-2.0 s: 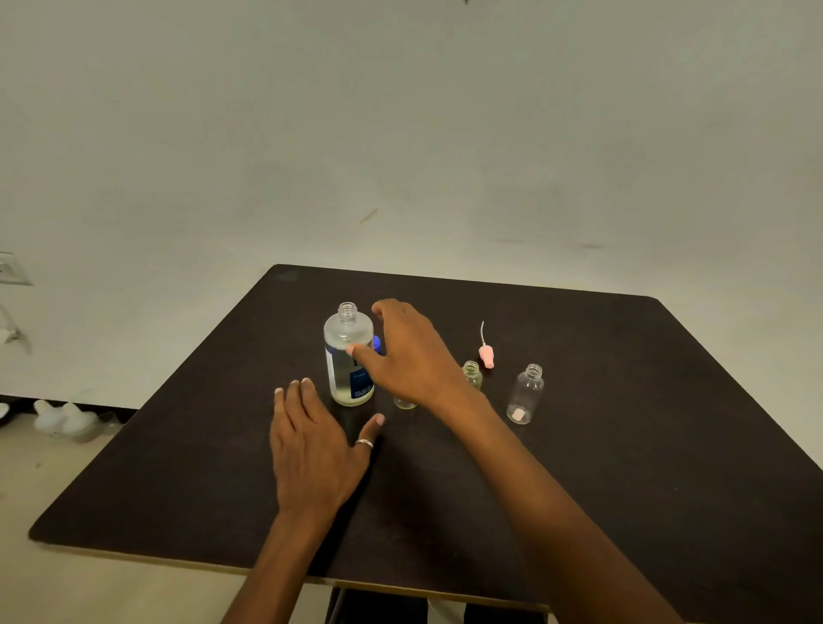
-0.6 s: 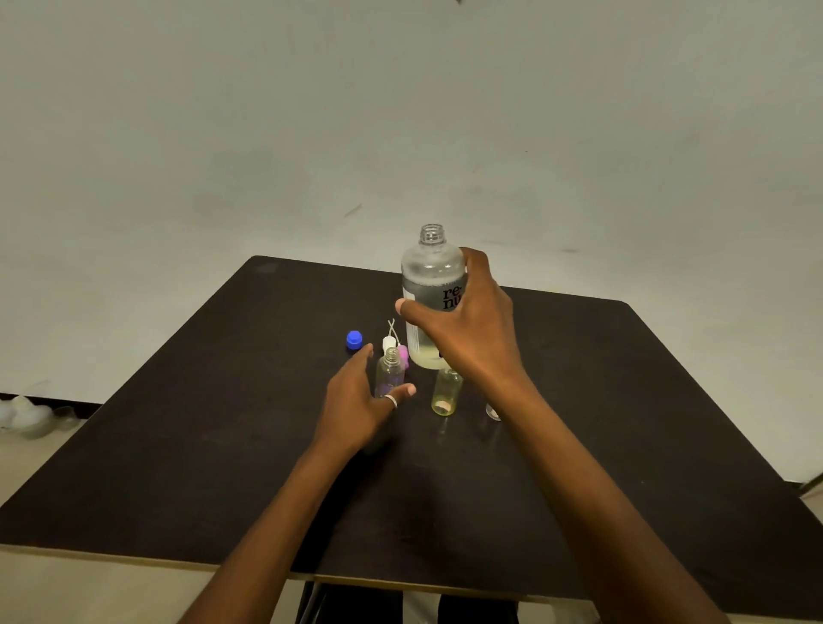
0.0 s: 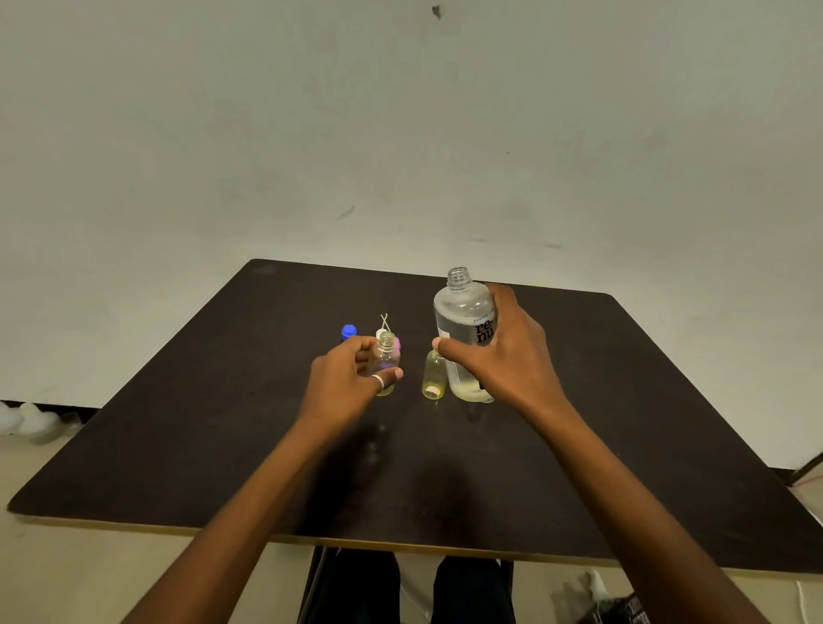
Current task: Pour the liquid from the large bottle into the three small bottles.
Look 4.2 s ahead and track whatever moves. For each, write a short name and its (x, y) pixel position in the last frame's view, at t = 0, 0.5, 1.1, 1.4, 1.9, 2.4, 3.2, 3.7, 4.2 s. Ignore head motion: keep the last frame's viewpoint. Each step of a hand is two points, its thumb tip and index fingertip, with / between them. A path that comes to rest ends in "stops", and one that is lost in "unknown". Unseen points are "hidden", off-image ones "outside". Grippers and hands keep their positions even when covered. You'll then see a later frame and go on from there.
large clear renu bottle: (464, 335) (494, 374) (490, 371) (487, 374) (481, 381) (484, 381) stops
small bottle with purple label: (385, 363) (424, 394) (441, 388) (435, 395) (442, 419) (440, 416) (432, 419) (426, 422) (423, 424)
left hand: (400, 375)/(386, 346) (423, 395)/(401, 342) (436, 389)/(414, 330) (437, 394)/(416, 336) (444, 405)/(421, 344) (442, 403)/(421, 344) (434, 407)/(418, 347) (431, 410)/(417, 351) (431, 414)/(417, 354)
right hand: (441, 342)/(471, 297) (468, 385)/(498, 331) (463, 399)/(491, 331) (461, 404)/(486, 336) (459, 410)/(482, 343) (465, 410)/(485, 343) (479, 413)/(485, 346) (487, 414)/(487, 347) (488, 416)/(485, 350)

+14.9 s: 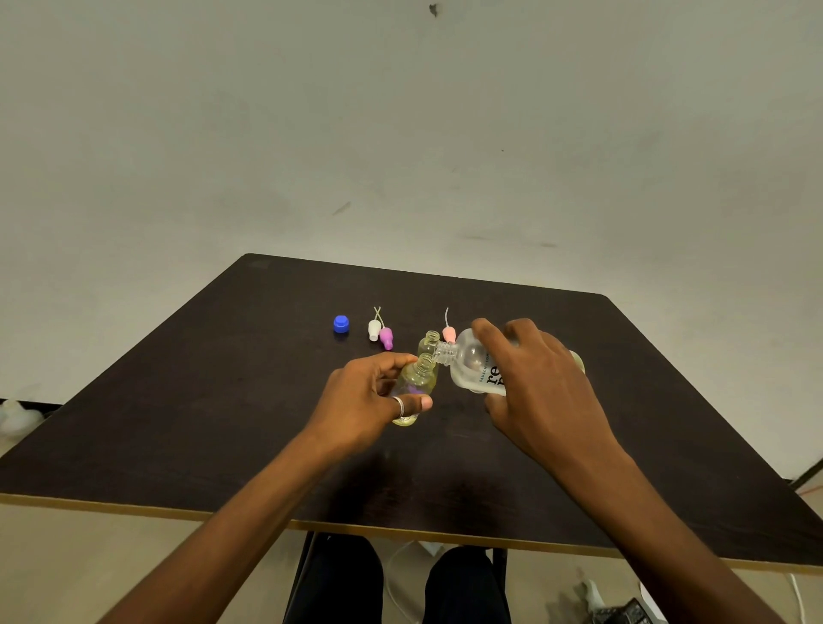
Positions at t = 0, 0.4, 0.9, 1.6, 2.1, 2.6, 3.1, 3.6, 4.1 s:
large clear renu bottle: (481, 362) (480, 362) (479, 365) (510, 361) (515, 355) (518, 351) (517, 348) (509, 349) (492, 364)
small bottle with purple label: (414, 386) (412, 387) (416, 387) (379, 353) (377, 361) (380, 353) stops
small yellowish bottle: (428, 346) (428, 346) (428, 346) (428, 346) (428, 346) (428, 346) (438, 353) (419, 356) (411, 364)
left hand: (428, 406)/(423, 355) (429, 407)/(426, 361) (432, 404)/(427, 360) (390, 362)/(378, 333) (391, 374)/(358, 335) (447, 370)/(420, 332) (445, 358)/(426, 352) (433, 356)/(406, 324) (430, 371)/(411, 331)
right hand: (486, 401)/(479, 329) (484, 399)/(476, 329) (479, 398)/(475, 329) (481, 364)/(509, 315) (487, 355)/(515, 308) (492, 353)/(518, 303) (490, 350)/(518, 300) (478, 351)/(507, 299) (463, 373)/(486, 314)

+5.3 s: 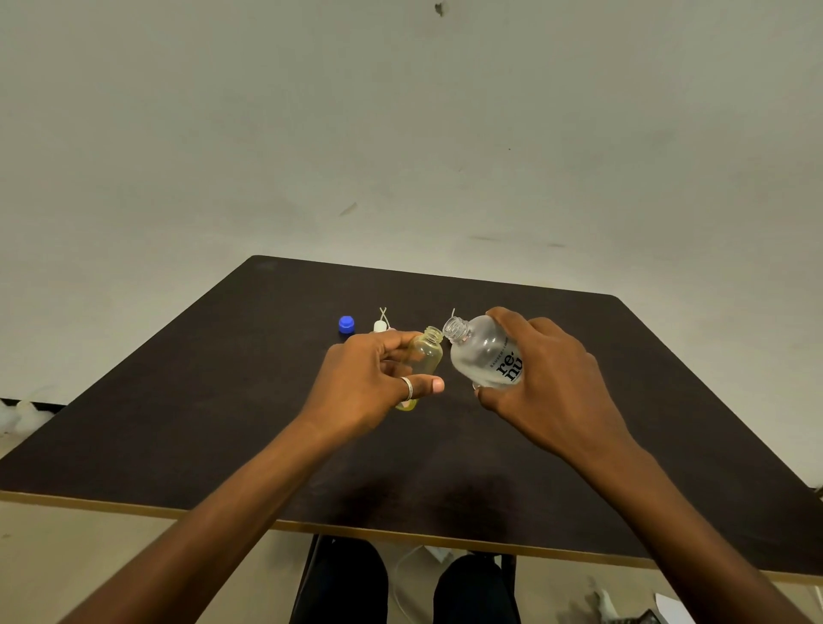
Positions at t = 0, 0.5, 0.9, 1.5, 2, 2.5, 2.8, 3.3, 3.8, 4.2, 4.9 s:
right hand: (474, 390)/(484, 313) (482, 389)/(485, 317) (486, 389)/(485, 317) (492, 388)/(486, 318) (497, 388)/(486, 319) stops

